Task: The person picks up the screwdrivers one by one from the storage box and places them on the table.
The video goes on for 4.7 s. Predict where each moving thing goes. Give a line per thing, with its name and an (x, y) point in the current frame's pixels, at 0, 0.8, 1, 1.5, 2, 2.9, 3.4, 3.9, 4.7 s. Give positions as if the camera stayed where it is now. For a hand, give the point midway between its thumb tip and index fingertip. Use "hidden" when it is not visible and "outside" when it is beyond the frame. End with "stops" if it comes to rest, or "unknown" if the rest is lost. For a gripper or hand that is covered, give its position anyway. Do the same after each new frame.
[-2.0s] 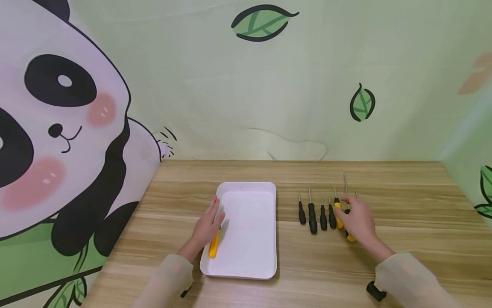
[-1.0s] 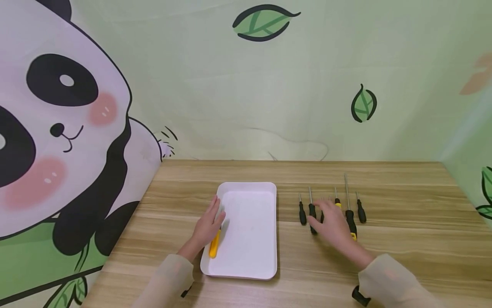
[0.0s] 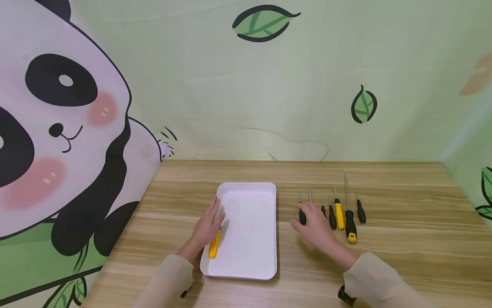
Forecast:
right hand: (285, 208) (270, 209) (267, 208) (257, 210) (249, 213) (235, 218) (229, 221) (226, 224) (218, 230)

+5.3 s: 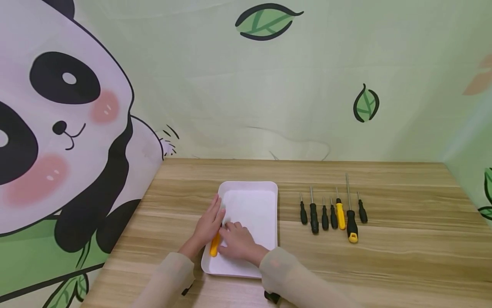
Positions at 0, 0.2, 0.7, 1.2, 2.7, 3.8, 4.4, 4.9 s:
yellow-handled screwdriver: (218, 237) (218, 236) (221, 234) (232, 226) (239, 222) (243, 218) (247, 216) (255, 210)
right hand: (218, 233) (218, 233) (219, 231) (228, 228) (235, 222) (240, 214) (245, 211) (253, 207)

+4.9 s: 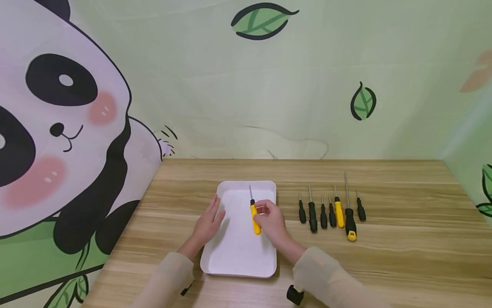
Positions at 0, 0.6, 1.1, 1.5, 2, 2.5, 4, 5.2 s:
yellow-handled screwdriver: (254, 210) (271, 204) (283, 200) (292, 199) (304, 198) (317, 196) (359, 198) (370, 205)
right hand: (251, 206) (267, 201) (278, 198) (286, 197) (298, 196) (310, 195) (348, 196) (357, 202)

